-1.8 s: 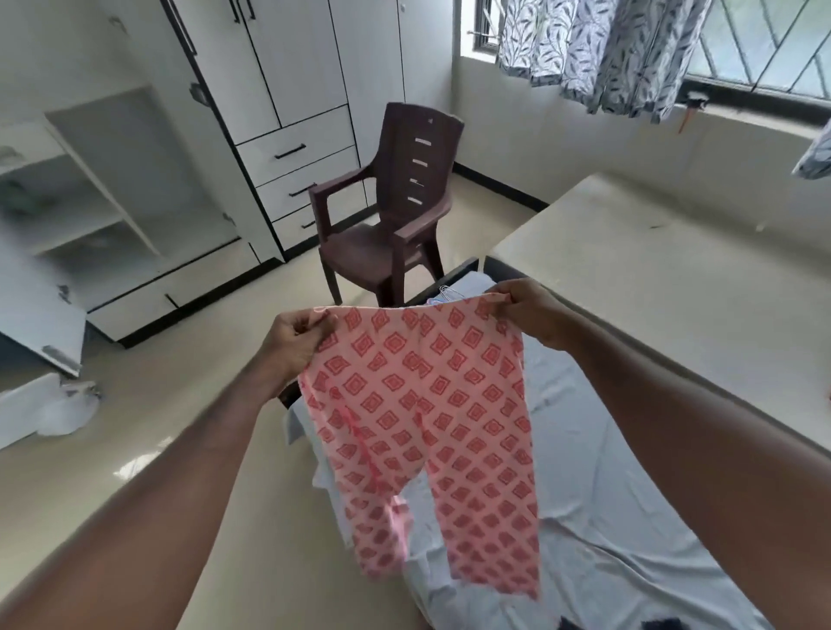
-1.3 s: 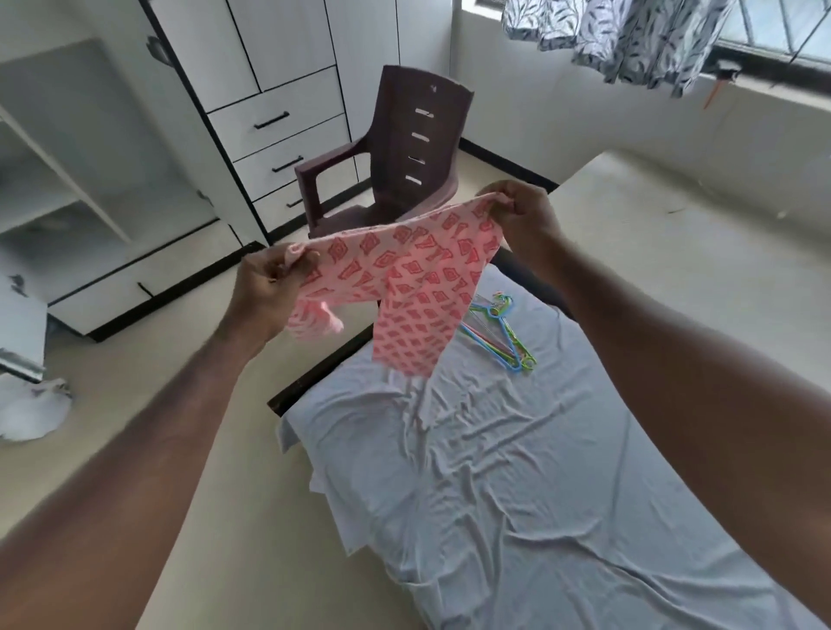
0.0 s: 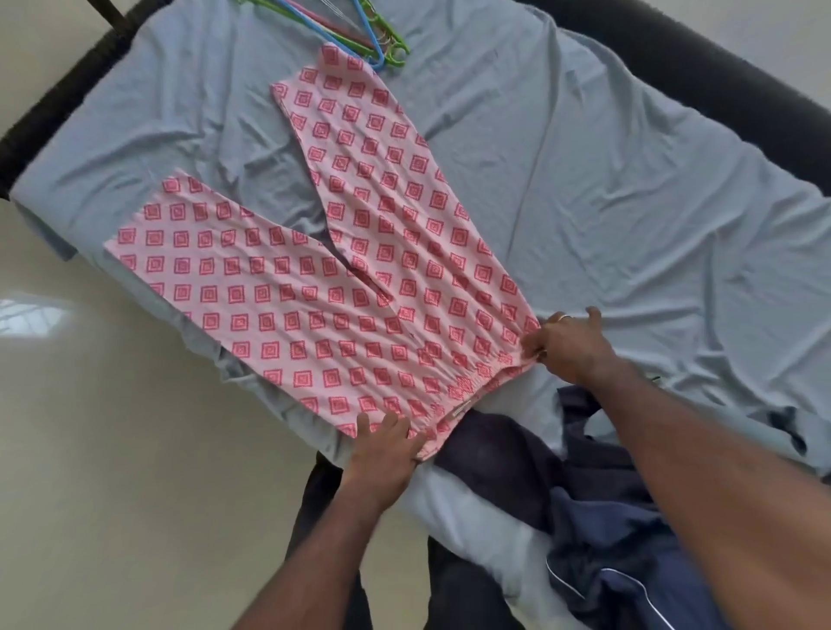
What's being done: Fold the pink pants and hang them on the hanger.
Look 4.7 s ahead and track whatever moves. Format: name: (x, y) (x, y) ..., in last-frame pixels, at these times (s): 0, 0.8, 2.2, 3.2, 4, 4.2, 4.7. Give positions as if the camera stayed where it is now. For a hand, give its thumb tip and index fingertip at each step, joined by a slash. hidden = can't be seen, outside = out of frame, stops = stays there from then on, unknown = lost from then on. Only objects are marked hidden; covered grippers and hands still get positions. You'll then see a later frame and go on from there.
pink patterned pants: (370, 305) (371, 299) (360, 280) (341, 304) (314, 335) (316, 336) (287, 314)
left hand: (408, 473)/(423, 443) (340, 226)/(343, 229) (355, 74)/(360, 62) (223, 116)/(233, 119) (107, 246)/(116, 249) (114, 262)/(130, 262) (258, 352)/(265, 342)
right hand: (542, 356)/(523, 353) (465, 220)/(452, 214) (431, 157)/(435, 157) (388, 237)/(393, 226) (293, 382)/(293, 369) (296, 397)/(287, 383) (372, 350)/(399, 350)

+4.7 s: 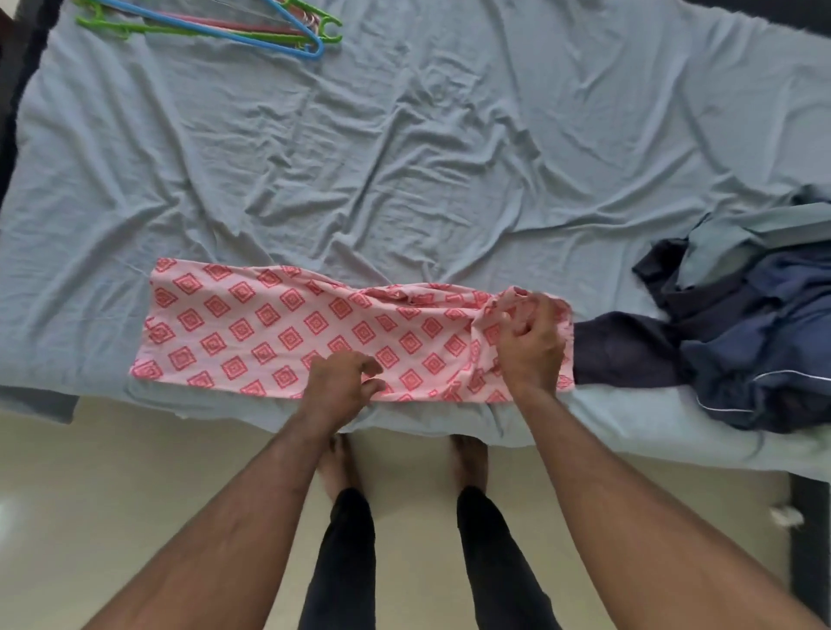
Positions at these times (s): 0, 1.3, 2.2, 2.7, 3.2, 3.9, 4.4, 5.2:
pink patterned pants: (357, 338) (356, 343) (319, 337) (268, 335) (277, 337) stops
blue plastic hanger: (221, 18) (221, 18) (221, 18) (221, 18) (221, 18) (221, 18) (213, 24) (124, 208)
left hand: (386, 378)/(380, 367) (529, 397)/(514, 382) (302, 329)/(296, 306) (135, 303)/(117, 292) (145, 233)/(145, 251) (135, 21)/(136, 39) (160, 51)/(157, 66) (28, 128)/outside
right hand: (506, 311)/(525, 298) (558, 369)/(566, 361) (394, 357)/(388, 346) (279, 337)/(279, 314) (227, 244)/(224, 236) (272, 33)/(273, 42) (303, 32)/(295, 31) (202, 125)/(192, 122)

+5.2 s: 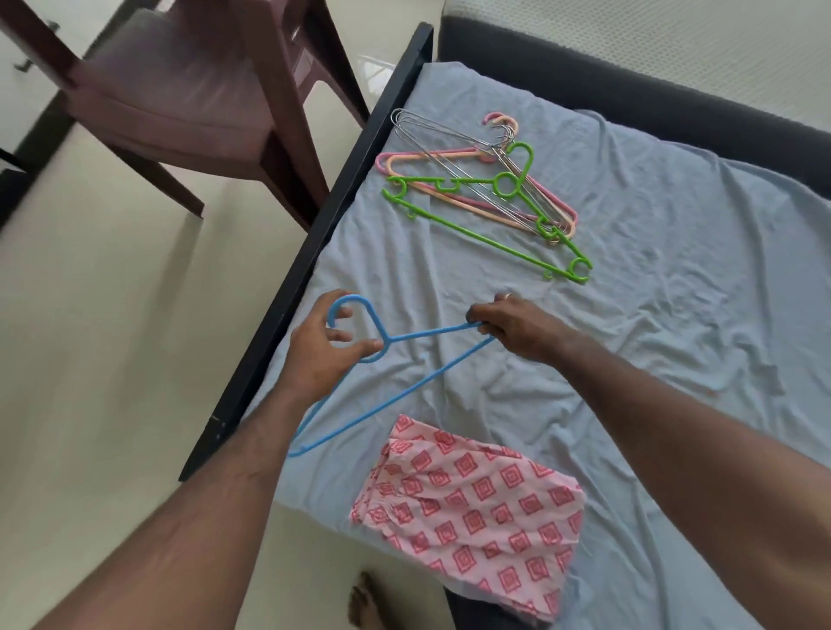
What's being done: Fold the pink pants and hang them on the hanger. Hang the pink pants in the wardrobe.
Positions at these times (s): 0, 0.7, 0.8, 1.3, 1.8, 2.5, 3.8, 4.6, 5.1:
pink patterned pants: (470, 513) (470, 513) (486, 509) (489, 500) (408, 499) (348, 465) hidden hidden hidden
blue plastic hanger: (387, 370) (306, 467) (315, 468) (319, 470) (315, 471) (306, 464) outside hidden hidden
left hand: (380, 343)/(356, 301) (235, 458)/(251, 448) (240, 464)/(257, 459) (241, 486)/(251, 485) (218, 478)/(244, 485) (209, 481)/(234, 478) unknown
right hand: (482, 327)/(472, 320) (360, 483)/(403, 477) (350, 475)/(411, 470) (381, 464)/(437, 454) (307, 501)/(311, 482) (248, 489)/(246, 478) unknown

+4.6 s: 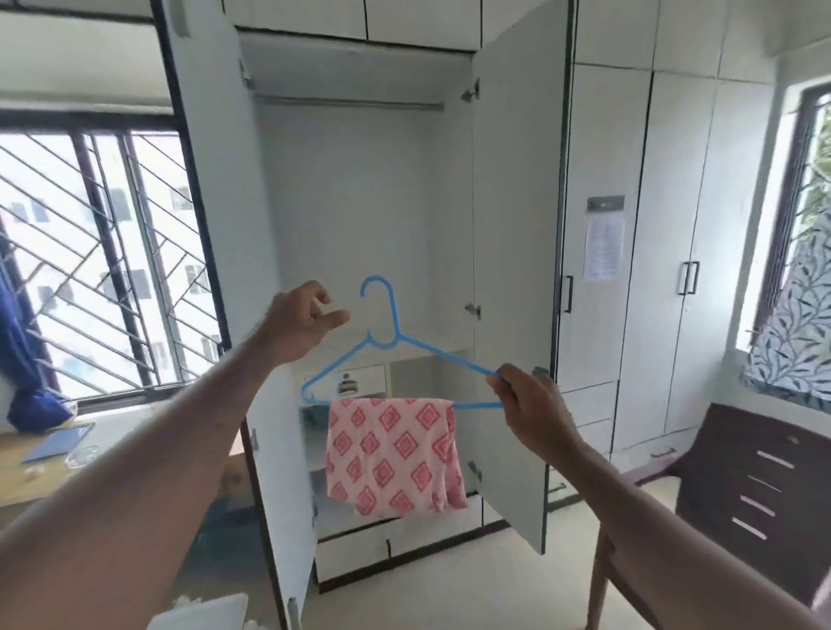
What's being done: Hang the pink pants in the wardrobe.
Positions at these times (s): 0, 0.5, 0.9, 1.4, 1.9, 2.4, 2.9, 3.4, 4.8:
pink patterned pants: (393, 455) (389, 282) (384, 233) (387, 207) (417, 180) (433, 170) (434, 174) (434, 173) (407, 194)
blue plastic hanger: (396, 364) (388, 226) (383, 187) (379, 172) (413, 152) (431, 144) (433, 148) (430, 148) (398, 187)
left hand: (347, 314)/(329, 312) (348, 282)/(335, 287) (357, 236)/(345, 242) (374, 201)/(363, 207) (393, 172)/(385, 182) (410, 157)/(402, 165) (415, 164)/(407, 172) (408, 168)/(399, 175) (417, 257)/(412, 263)
right hand: (495, 379)/(502, 394) (451, 243)/(456, 258) (434, 195)/(437, 210) (428, 170)/(431, 182) (444, 142)/(447, 147) (451, 132)/(452, 132) (449, 136)/(451, 134) (448, 136)/(451, 136) (453, 256)/(454, 259)

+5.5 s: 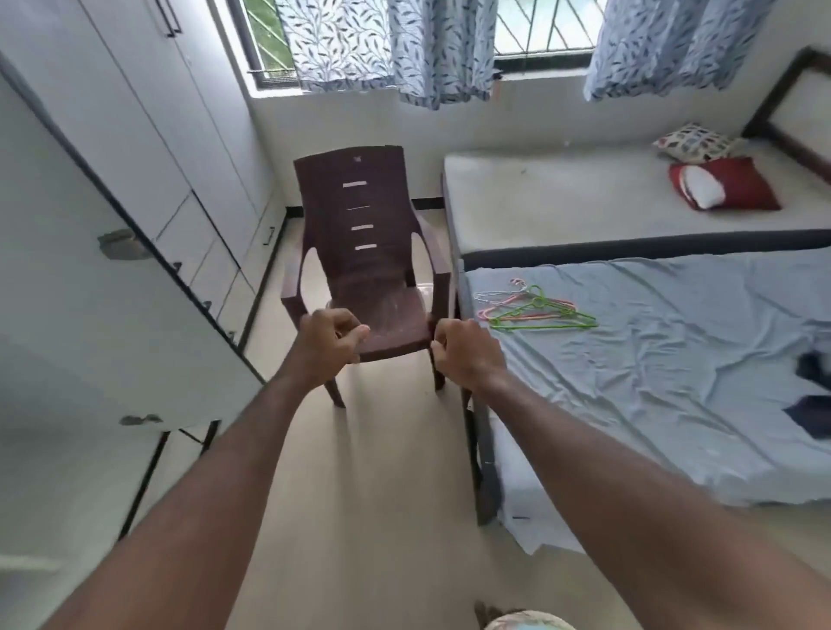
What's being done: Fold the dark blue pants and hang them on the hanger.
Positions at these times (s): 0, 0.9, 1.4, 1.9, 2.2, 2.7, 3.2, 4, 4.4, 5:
left hand: (365, 334)/(362, 346) outside outside outside outside outside outside outside outside outside
right hand: (435, 344)/(437, 348) outside outside outside outside outside outside outside outside outside

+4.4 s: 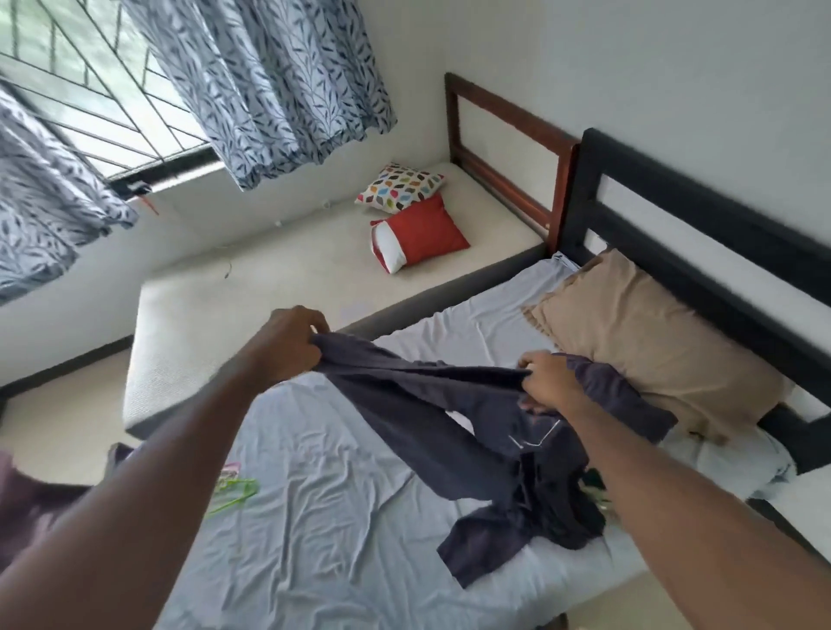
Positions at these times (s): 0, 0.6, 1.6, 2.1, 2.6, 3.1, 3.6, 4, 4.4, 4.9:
dark blue pants with white piping: (435, 409) (277, 449) outside outside (241, 610) (376, 570) (368, 567) (363, 568) (362, 568) (356, 583)
left hand: (305, 350)/(325, 344) (18, 536)/(23, 524) outside outside outside (487, 620)/(480, 619) (488, 559)/(461, 553) (457, 546)/(446, 535) (429, 512)/(439, 522) (400, 556)/(400, 568)
right hand: (536, 386)/(520, 381) (334, 315)/(321, 317) (59, 469)/(54, 470) outside (312, 466)/(297, 477) (452, 441)/(446, 458) (452, 466)/(445, 462) (447, 466)/(440, 452) (448, 479)/(435, 477) (456, 576)/(433, 573)

